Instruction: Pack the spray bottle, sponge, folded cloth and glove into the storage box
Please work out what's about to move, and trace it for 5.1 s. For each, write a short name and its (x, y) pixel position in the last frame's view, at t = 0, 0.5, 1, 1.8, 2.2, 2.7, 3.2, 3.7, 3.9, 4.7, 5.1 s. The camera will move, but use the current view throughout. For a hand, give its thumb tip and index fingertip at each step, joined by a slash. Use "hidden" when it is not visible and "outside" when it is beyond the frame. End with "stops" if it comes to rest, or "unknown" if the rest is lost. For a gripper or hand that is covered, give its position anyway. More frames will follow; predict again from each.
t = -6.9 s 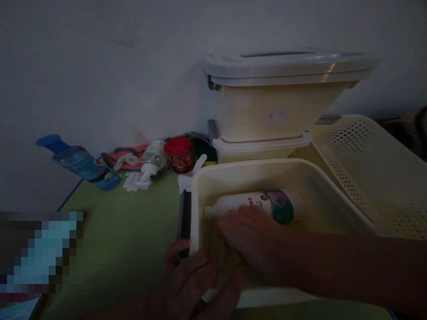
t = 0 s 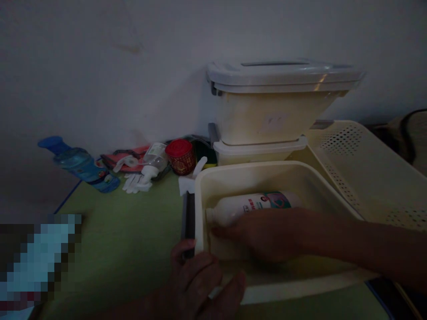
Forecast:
cream plastic storage box: (280, 231) (281, 230) (284, 233) (290, 239) (292, 220) (293, 216) stops
white trigger spray head with tube: (137, 180) (137, 180) (137, 180) (137, 180) (137, 180) (137, 180) (137, 180) (137, 180) (118, 171) (111, 174) (141, 170)
left hand: (230, 274)/(235, 276) (229, 272)/(229, 276) (222, 267)/(233, 276) (237, 267)/(246, 262) (249, 242)/(253, 225) (191, 233)/(183, 206) (159, 196)/(131, 176) (155, 196)/(150, 187) (149, 193)/(138, 181) (60, 184)/(79, 176) (2, 186)/(29, 189)

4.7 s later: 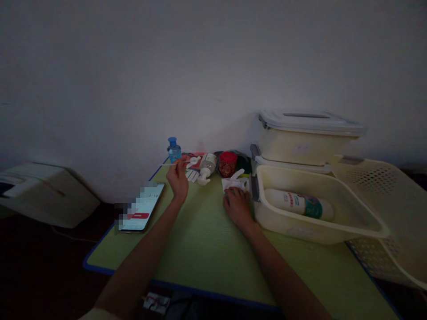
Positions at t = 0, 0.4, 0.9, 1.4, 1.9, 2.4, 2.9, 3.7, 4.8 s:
white trigger spray head with tube: (195, 163) (212, 164) (224, 192) (228, 196) (222, 194) (174, 161) (190, 167) (196, 170) (276, 171)
left hand: (180, 161)/(185, 160) (168, 155)/(172, 159) (187, 158)/(187, 165) (206, 175)/(202, 168) (220, 192)/(225, 180) (187, 159)/(185, 163) (198, 167)/(193, 171) (201, 170)/(195, 159) (274, 170)/(278, 167)
right hand: (226, 197)/(224, 191) (226, 196)/(228, 180) (228, 202)/(222, 184) (230, 199)/(233, 185) (229, 202)/(225, 190) (227, 202)/(221, 186) (229, 198)/(236, 178) (262, 194)/(267, 194) (350, 193)/(335, 184)

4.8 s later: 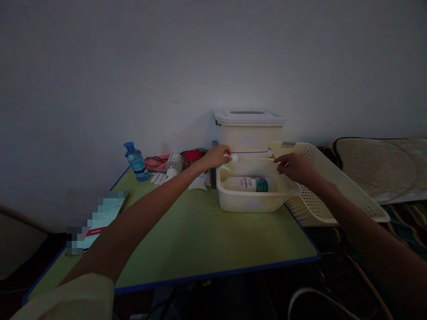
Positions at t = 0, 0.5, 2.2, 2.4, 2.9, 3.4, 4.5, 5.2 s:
white trigger spray head with tube: (231, 160) (232, 165) (233, 172) (233, 172) (229, 172) stops
clear pump bottle with white label: (173, 165) (173, 165) (173, 165) (173, 165) (173, 165) (174, 164) (164, 163) (173, 186)
left hand: (228, 160)/(231, 156) (226, 166)/(233, 159) (230, 170)/(233, 169) (229, 171)/(234, 168) (207, 165)/(209, 161) (177, 181)/(167, 164) (152, 169)/(153, 171) (148, 168)/(151, 173)
right hand: (280, 167)/(272, 163) (272, 168)/(269, 168) (264, 172)/(264, 173) (264, 170)/(265, 172) (264, 168)/(264, 172) (264, 165)/(264, 170) (175, 184)/(173, 186) (183, 178)/(174, 182)

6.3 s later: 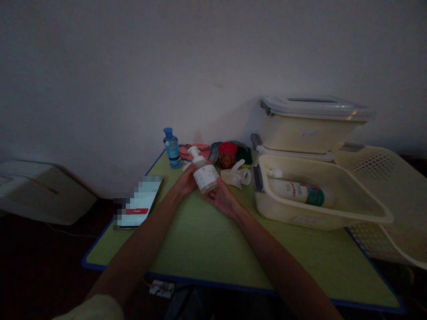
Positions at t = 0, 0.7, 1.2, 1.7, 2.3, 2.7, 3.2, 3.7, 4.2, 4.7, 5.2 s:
clear pump bottle with white label: (205, 174) (199, 179) (200, 178) (203, 175) (272, 167) (337, 181) (336, 194) (326, 198) (323, 199) stops
right hand: (214, 176)/(208, 179) (196, 196)/(210, 183) (197, 194)/(209, 183) (196, 192)/(211, 169) (275, 184)/(273, 151) (346, 197)/(324, 166) (345, 196)/(321, 181) (327, 183)/(318, 195) (321, 186)/(320, 196) (319, 187)/(316, 196) (320, 187)/(320, 199)

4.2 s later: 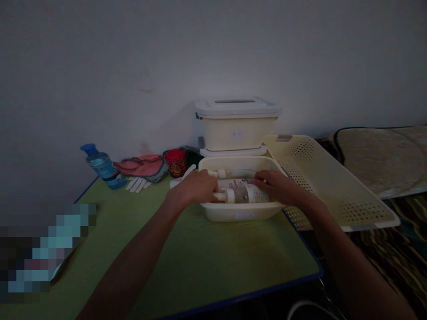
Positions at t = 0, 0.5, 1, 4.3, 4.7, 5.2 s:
white box lid with grey handle: hidden hidden hidden (251, 130) (249, 167) (245, 176)
left hand: (217, 199)/(216, 195) (215, 199)/(214, 196) (222, 185)/(217, 191) (207, 162)/(189, 124) (209, 199)/(194, 165) (211, 205)/(199, 175)
right hand: (251, 179)/(254, 188) (251, 180)/(252, 188) (251, 180)/(254, 190) (313, 156)/(315, 133) (308, 190)/(313, 165) (292, 198)/(296, 177)

